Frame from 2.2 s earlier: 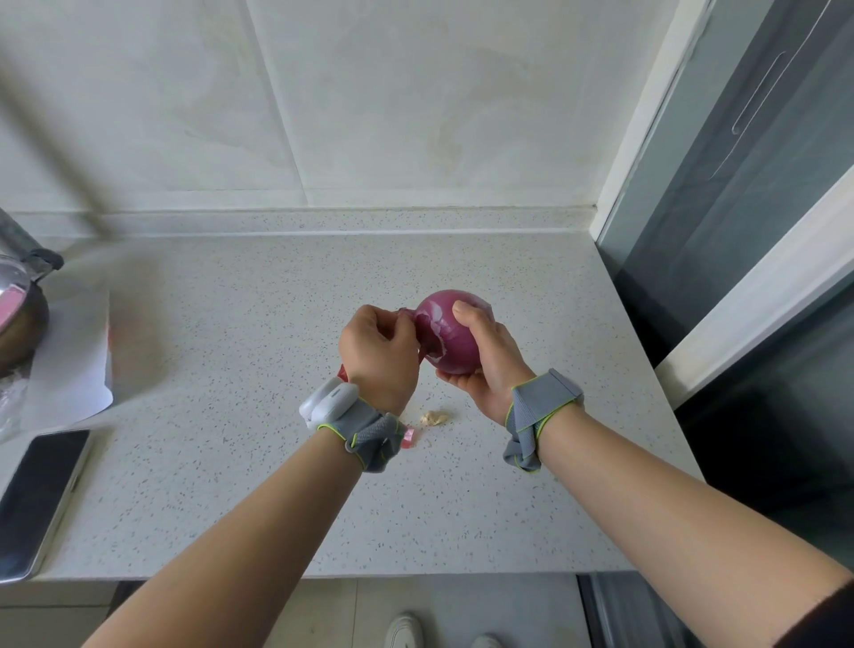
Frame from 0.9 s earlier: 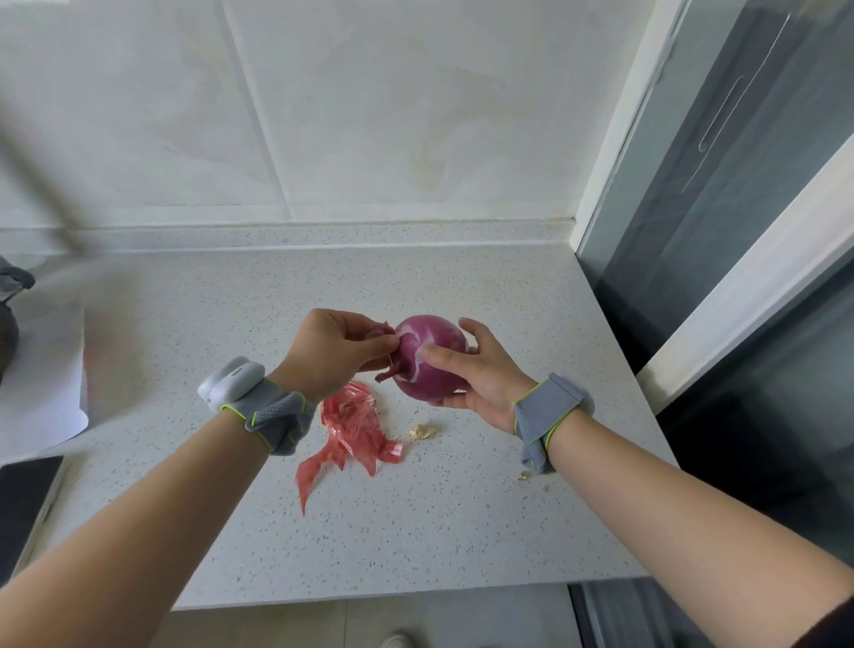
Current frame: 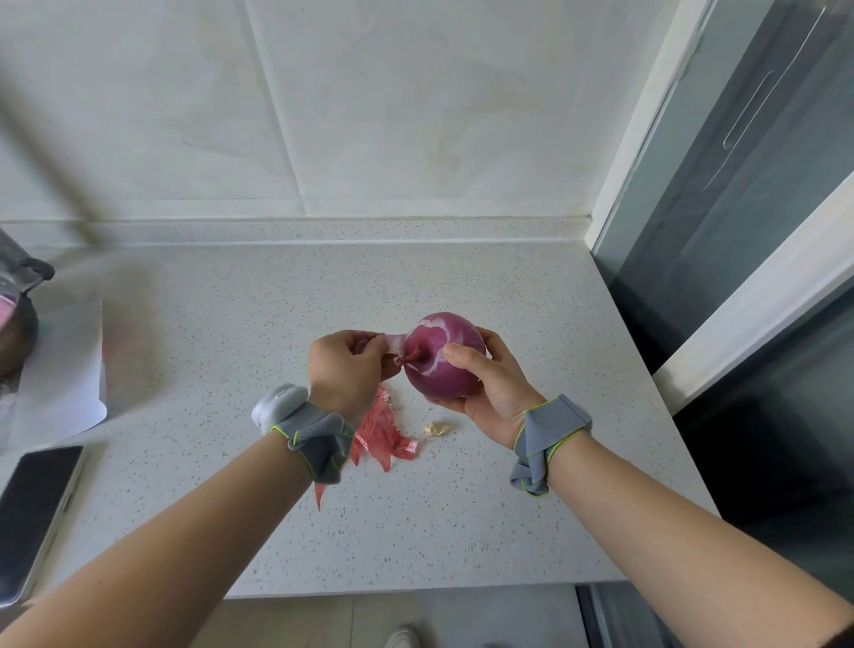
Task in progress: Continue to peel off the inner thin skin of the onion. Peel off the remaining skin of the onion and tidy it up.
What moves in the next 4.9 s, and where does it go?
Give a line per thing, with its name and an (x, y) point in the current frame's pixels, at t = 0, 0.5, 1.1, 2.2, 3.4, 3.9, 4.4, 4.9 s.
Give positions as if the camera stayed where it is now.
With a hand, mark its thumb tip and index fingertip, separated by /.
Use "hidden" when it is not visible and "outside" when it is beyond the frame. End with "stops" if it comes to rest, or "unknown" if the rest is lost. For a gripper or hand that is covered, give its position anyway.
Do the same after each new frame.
red onion: (444, 355) (454, 344) (467, 345) (453, 356) (456, 372) (455, 367) (456, 362) (472, 368)
thin pink onion skin piece: (388, 346) (404, 372) hidden hidden hidden hidden hidden hidden
thin pink onion skin piece: hidden hidden hidden hidden (408, 359) (401, 365) (408, 382) (401, 404)
left hand: (380, 341)/(386, 342) (396, 377)/(395, 380) (373, 381)/(381, 390) (425, 351)/(425, 372) (404, 348)/(402, 360) (394, 360)/(395, 366) (411, 379)/(406, 392) (393, 385)/(393, 401)
right hand: (440, 351)/(447, 327) (440, 339)/(470, 315) (477, 320)/(460, 325) (444, 367)/(450, 334) (437, 381)/(455, 344) (441, 359)/(461, 346) (437, 348)/(464, 344) (465, 346)/(467, 350)

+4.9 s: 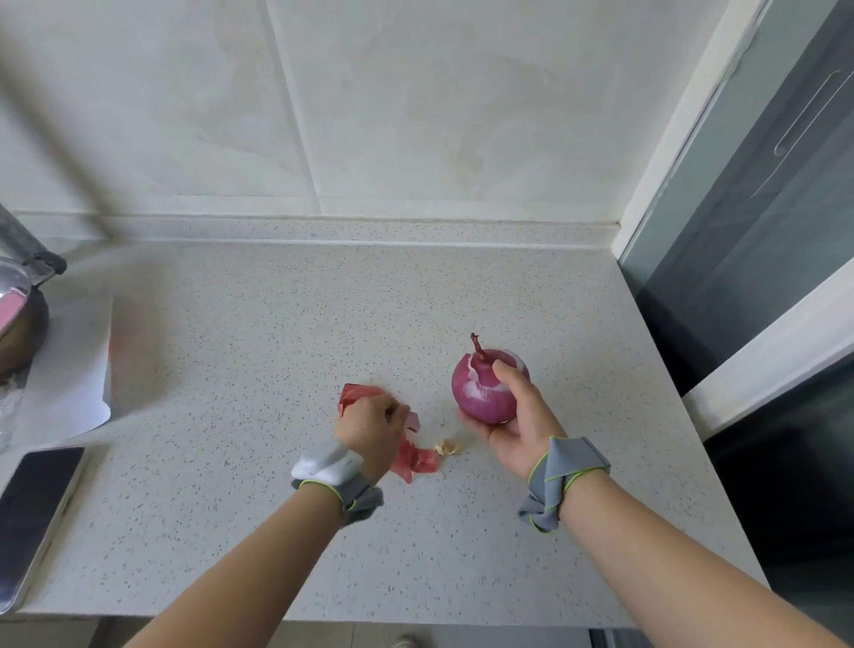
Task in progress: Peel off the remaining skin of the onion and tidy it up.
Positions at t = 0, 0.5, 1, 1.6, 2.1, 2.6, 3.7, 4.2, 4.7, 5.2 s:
red onion: (488, 386) (476, 366) (469, 363) (470, 364) (476, 361) (492, 367) (466, 370) (467, 382) (477, 400) (479, 382)
thin pink onion skin piece: hidden hidden hidden (414, 359) (432, 388) hidden hidden hidden hidden hidden
left hand: (403, 400)/(403, 416) (433, 338)/(444, 370) (445, 345)/(460, 346) (397, 347)/(413, 355) (418, 378)/(430, 373) (400, 402)/(411, 406) (482, 370)/(454, 332) (429, 348)/(436, 350) (423, 355)/(427, 357) (401, 364)/(416, 368)
right hand: (482, 363)/(483, 366) (464, 357)/(482, 339) (462, 334)/(460, 329) (462, 342)/(484, 335) (466, 334)/(491, 332) (510, 343)/(463, 363) (474, 364)/(441, 355) (464, 390)/(449, 351) (473, 406)/(457, 371) (466, 400)/(476, 350)

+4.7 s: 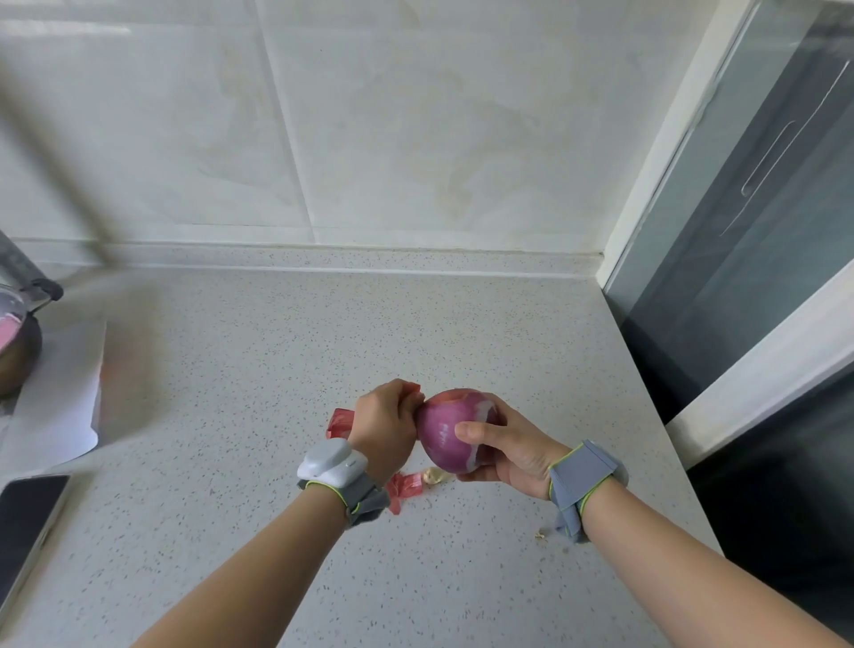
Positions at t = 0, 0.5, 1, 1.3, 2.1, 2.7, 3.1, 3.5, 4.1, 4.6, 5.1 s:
red onion: (459, 430) (462, 412) (467, 424) (458, 425) (448, 421) (450, 422) (448, 419) (445, 417) (443, 414) (448, 419) (450, 418)
papery red onion skin piece: hidden hidden hidden hidden hidden hidden hidden hidden hidden (413, 402) (385, 387)
left hand: (409, 384)/(412, 385) (387, 392)/(401, 397) (387, 431)/(383, 415) (364, 410)/(376, 397) (447, 403)/(445, 404) (440, 413)/(445, 422) (441, 416)/(443, 431) (433, 414)/(440, 417) (423, 409)/(423, 425) (405, 408)/(419, 414) (367, 380)/(397, 378)
right hand: (454, 436)/(441, 400) (448, 430)/(460, 380) (448, 460)/(463, 385) (442, 469)/(458, 380) (435, 458)/(455, 381) (443, 459)/(463, 378) (443, 457)/(460, 379) (443, 451)/(459, 377) (437, 448)/(454, 373) (428, 456)/(456, 375) (423, 460)/(451, 383)

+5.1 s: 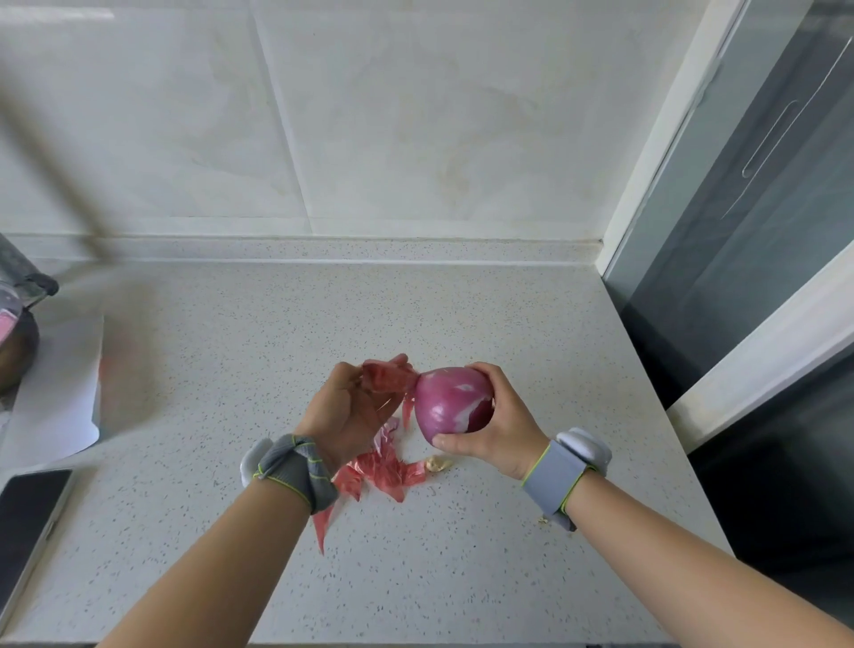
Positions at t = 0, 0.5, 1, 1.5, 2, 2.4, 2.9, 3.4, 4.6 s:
red onion: (454, 405) (448, 428) (468, 401) (461, 407) (452, 399) (451, 401) (453, 409) (447, 413) (468, 390)
papery red onion skin piece: (388, 375) (394, 395) (377, 403) (370, 409) hidden hidden hidden hidden hidden
left hand: (370, 369)/(400, 366) (377, 403)/(368, 387) (383, 410)/(381, 420) (365, 415)/(359, 412) (380, 377)/(383, 380) (418, 375)/(416, 402) (409, 376)/(400, 406) (397, 397)/(400, 409) (466, 346)/(460, 349)
right hand: (428, 446)/(454, 370) (441, 467)/(440, 393) (489, 402)/(446, 399) (453, 420)/(457, 375) (444, 416)/(453, 366) (439, 423)/(450, 367) (440, 427)/(452, 374) (448, 433)/(445, 379) (491, 399)/(447, 383)

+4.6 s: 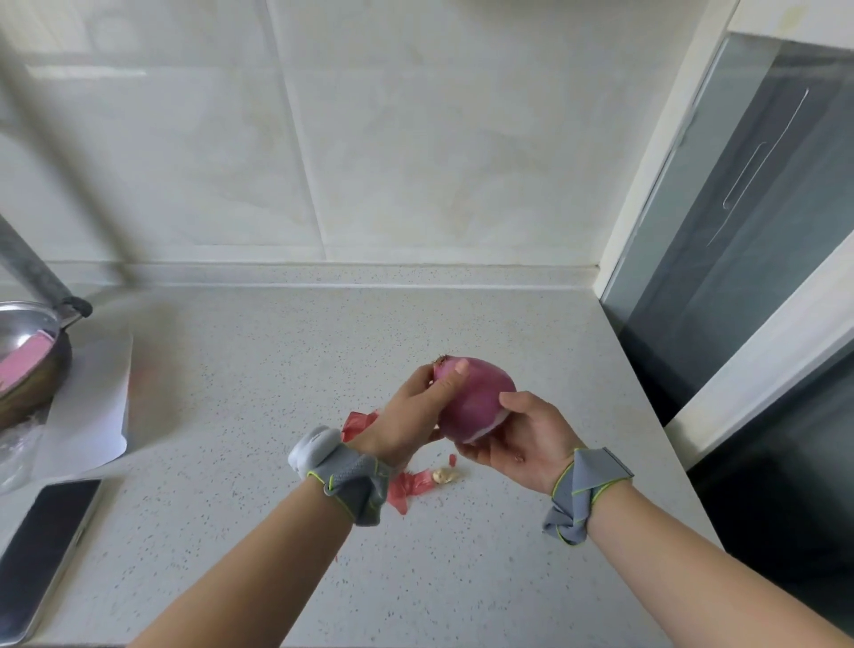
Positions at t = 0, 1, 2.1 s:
red onion: (472, 399) (471, 481) (455, 490)
left hand: (470, 359)/(465, 364) (444, 467)/(455, 466) (431, 458)/(440, 456)
right hand: (492, 405)/(453, 394) (467, 478)/(466, 459) (486, 473)/(487, 442)

